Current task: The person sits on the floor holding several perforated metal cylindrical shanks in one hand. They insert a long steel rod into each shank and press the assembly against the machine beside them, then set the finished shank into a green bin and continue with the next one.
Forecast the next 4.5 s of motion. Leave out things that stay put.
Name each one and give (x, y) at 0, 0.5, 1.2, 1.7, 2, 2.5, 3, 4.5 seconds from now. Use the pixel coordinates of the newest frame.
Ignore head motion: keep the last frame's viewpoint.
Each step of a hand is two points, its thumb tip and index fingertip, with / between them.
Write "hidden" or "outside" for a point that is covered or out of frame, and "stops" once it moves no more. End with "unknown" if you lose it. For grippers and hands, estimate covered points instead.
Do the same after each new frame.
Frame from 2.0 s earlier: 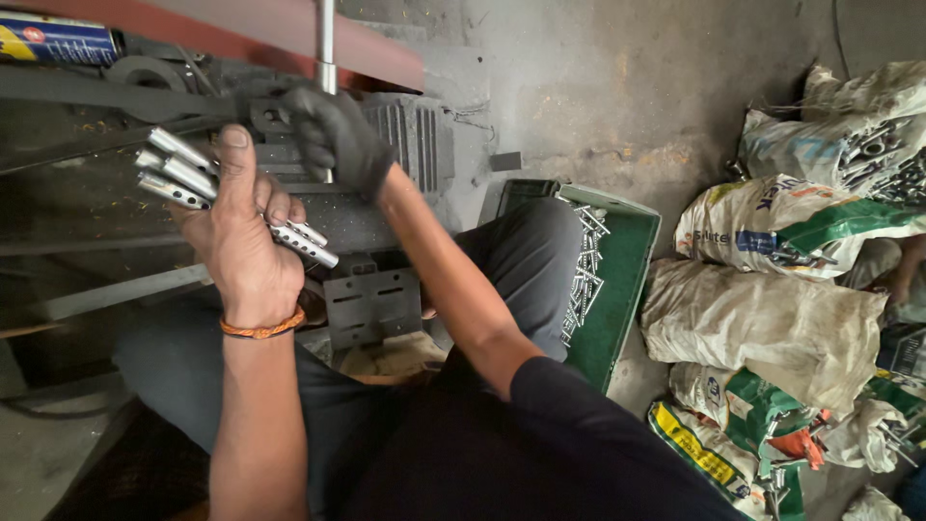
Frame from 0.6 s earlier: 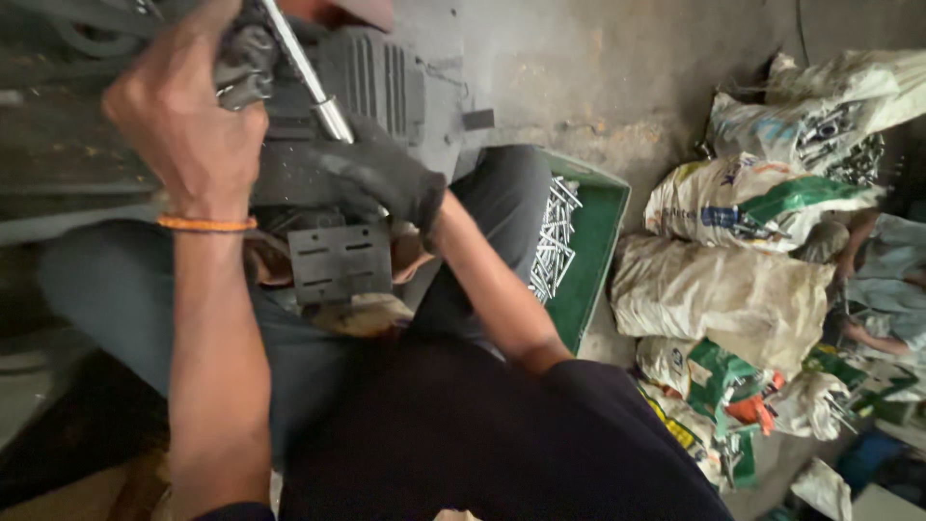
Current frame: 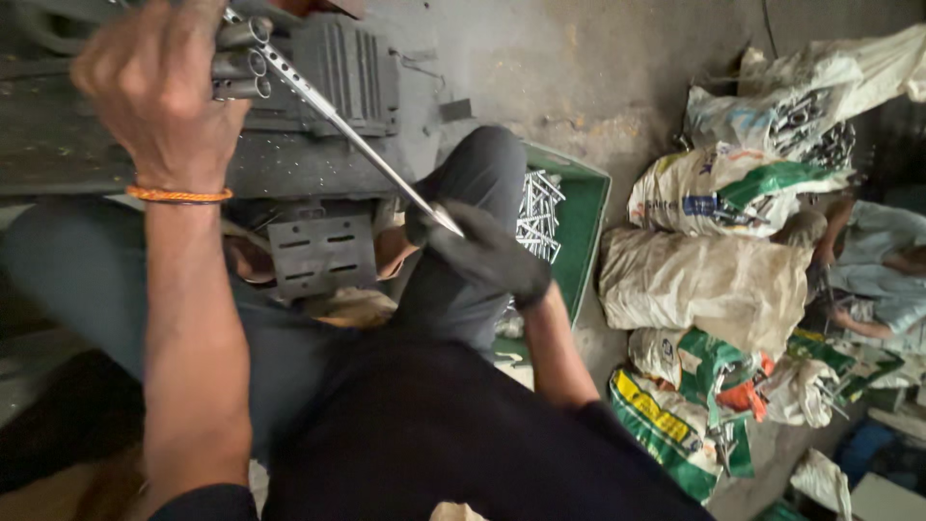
long steel rod with handle: (398, 181) (391, 197) (319, 108) (281, 84) (277, 78) (265, 52) (257, 13) (478, 139)
bunch of perforated metal shanks: (239, 67) (255, 113) (138, 66) (128, 65) (124, 64) (128, 65) (135, 67) (167, 65)
perforated metal shank: (284, 69) (270, 56) (285, 12) outside outside outside outside (545, 56)
left hand: (226, 60)/outside (215, 11)/(265, 38) outside outside outside outside outside outside/(152, 9)
right hand: (429, 233)/(423, 229) (429, 243)/(418, 262) (298, 134)/(307, 140) (248, 106)/(257, 117) (249, 108)/(258, 129) (231, 77)/(238, 99) (222, 30)/(236, 56) (435, 145)/(441, 187)

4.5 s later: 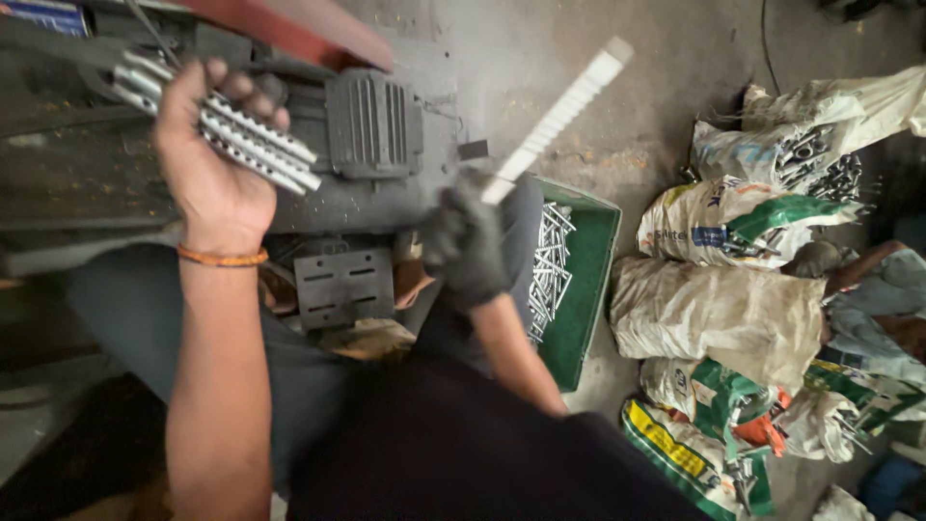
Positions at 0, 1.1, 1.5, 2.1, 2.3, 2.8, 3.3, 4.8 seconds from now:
long steel rod with handle: (501, 185) (403, 251) (400, 241) (317, 125) (303, 130) (300, 130) (299, 131) (292, 89)
bunch of perforated metal shanks: (224, 124) (260, 143) (351, 185) (194, 136) (187, 132) (191, 135) stops
perforated metal shank: hidden (288, 137) (366, 162) (301, 44) (287, 43) (288, 46) (286, 46) (284, 11)
left hand: (188, 67)/(215, 78) (233, 76)/(239, 84) (377, 143)/(375, 141) (197, 58)/(190, 84) (183, 49)/(182, 78) (169, 47)/(195, 86) (167, 47)/(191, 84) (177, 51)/(198, 88)
right hand: (460, 190)/(465, 228) (432, 300)/(423, 298) (379, 268)/(377, 259) (290, 153)/(302, 165) (277, 156)/(287, 160) (268, 155)/(280, 157) (267, 155)/(279, 162) (268, 114)/(275, 131)

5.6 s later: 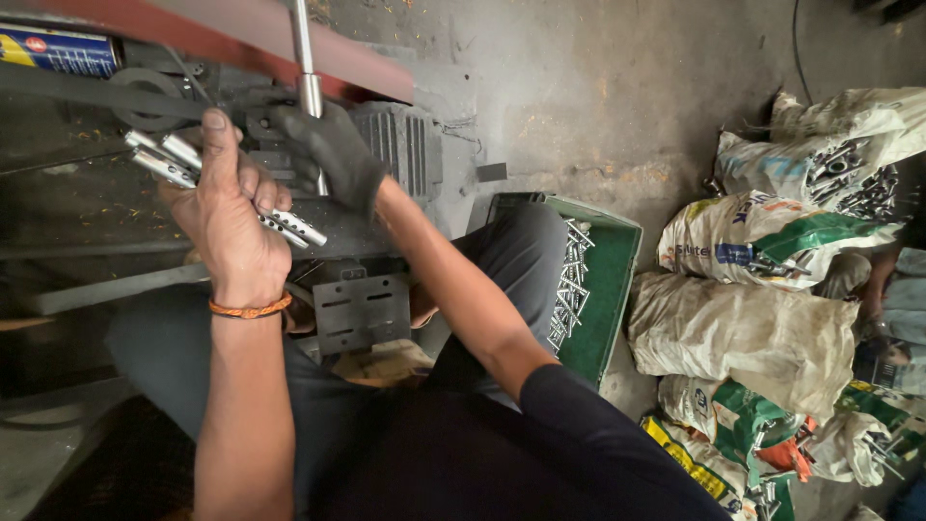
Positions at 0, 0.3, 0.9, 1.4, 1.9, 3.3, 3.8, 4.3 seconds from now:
long steel rod with handle: (310, 93) (312, 79) (324, 79) (312, 80) (297, 90) (375, 216) (466, 273) (431, 283)
bunch of perforated metal shanks: (226, 190) (224, 190) (225, 192) (228, 191) (227, 190) (304, 193) (254, 174) (295, 198)
perforated metal shank: (302, 35) (306, 27) (322, 31) (306, 31) (286, 31) (327, 153) (296, 137) (327, 156)
left hand: (213, 115)/(223, 143) (211, 114)/(231, 145) (209, 120)/(221, 146) (215, 120)/(228, 147) (216, 118)/(226, 146) (292, 151)/(304, 127) (306, 146)/(259, 138) (307, 138)/(320, 152)
right hand: (276, 112)/(281, 127) (275, 88)/(262, 111) (295, 102)/(304, 129) (283, 97)/(306, 127) (271, 110)/(284, 144) (359, 251)/(360, 232) (497, 322)/(474, 326) (457, 318)/(452, 334)

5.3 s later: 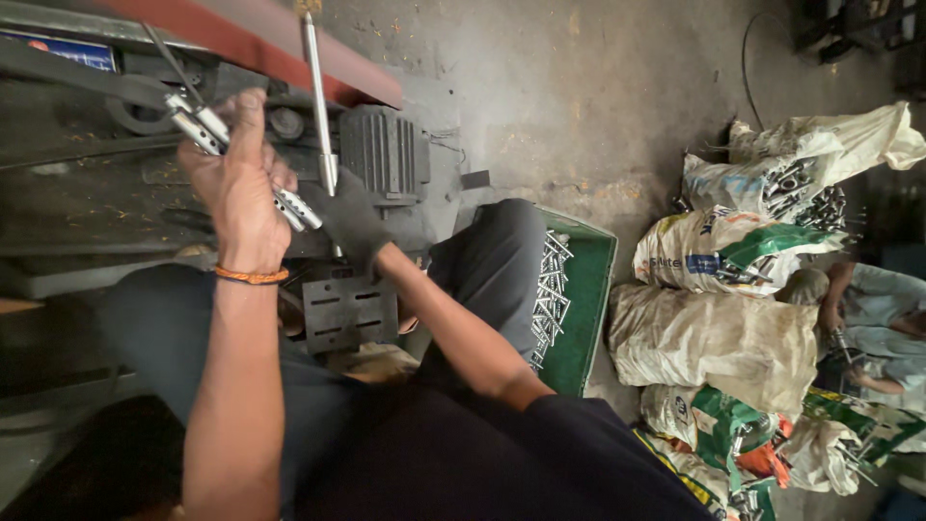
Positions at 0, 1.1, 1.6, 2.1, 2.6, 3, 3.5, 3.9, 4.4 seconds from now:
long steel rod with handle: (328, 164) (313, 136) (316, 103) (328, 83) (309, 89) (311, 121) (347, 176) (578, 278) (507, 280)
bunch of perforated metal shanks: (243, 164) (236, 166) (235, 166) (239, 165) (234, 165) (235, 164) (240, 162) (276, 146) (300, 161)
perforated metal shank: (317, 87) (308, 63) (312, 48) (325, 38) (303, 43) (297, 53) (332, 91) (619, 253) (520, 196)
left hand: (253, 97)/(248, 111) (233, 96)/(236, 114) (230, 97)/(239, 117) (235, 97)/(246, 116) (233, 97)/(244, 116) (231, 96)/(237, 114) (214, 95)/(237, 108) (263, 109)/(269, 96) (275, 106)/(285, 104)
right hand: (299, 183)/(303, 180) (278, 156)/(282, 168) (282, 113)/(289, 141) (308, 95)/(286, 102) (283, 107)/(275, 124) (280, 164)/(275, 157) (326, 206)/(333, 221) (564, 267)/(564, 298) (506, 300)/(482, 312)

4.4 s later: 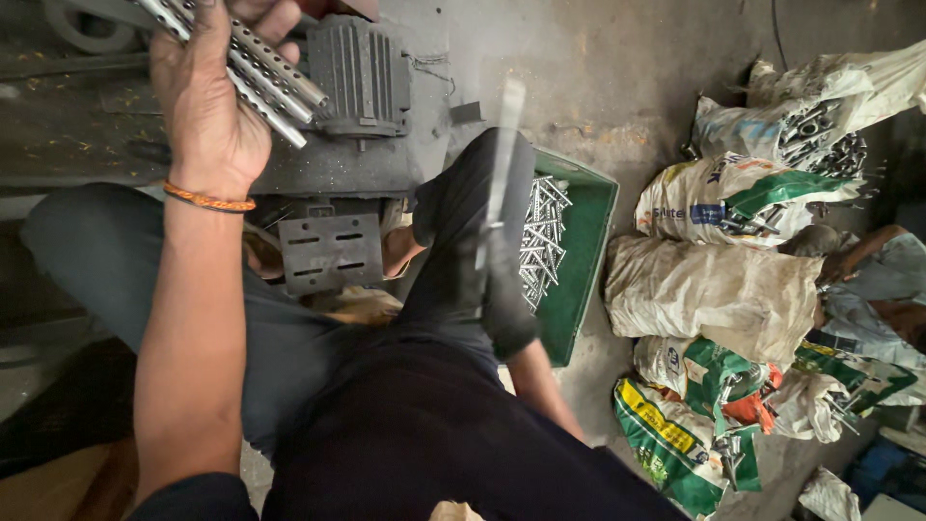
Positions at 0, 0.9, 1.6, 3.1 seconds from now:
long steel rod with handle: (492, 217) (400, 205) (378, 183) (285, 61)
bunch of perforated metal shanks: (246, 65) (227, 71) (328, 109) (220, 84)
perforated metal shank: hidden (264, 58) (343, 93) outside
left hand: outside outside (352, 79)/(362, 82) (225, 31)/(252, 57)
right hand: (490, 238)/(465, 251) (422, 251)/(419, 250) (353, 208)/(354, 205) (240, 80)/(239, 84)

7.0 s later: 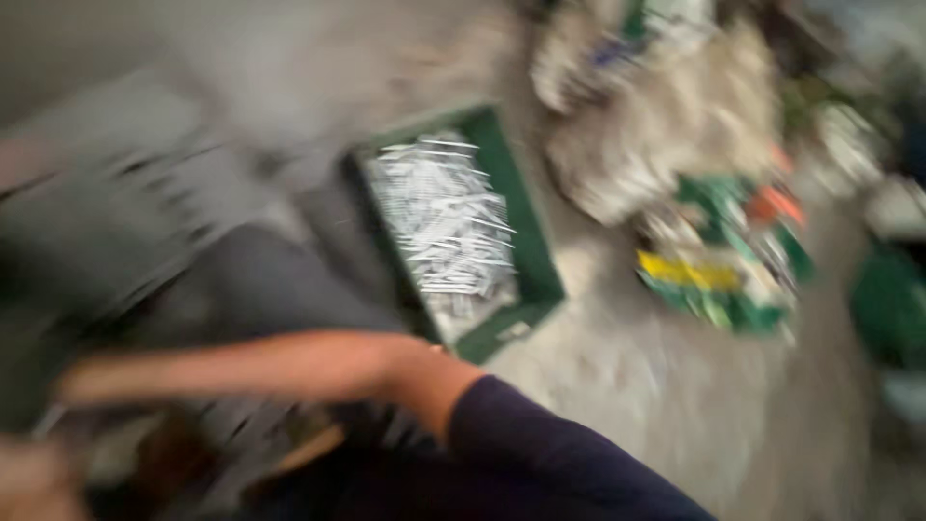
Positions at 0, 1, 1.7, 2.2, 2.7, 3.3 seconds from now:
right hand: (3, 413)/(11, 404) outside outside outside outside outside

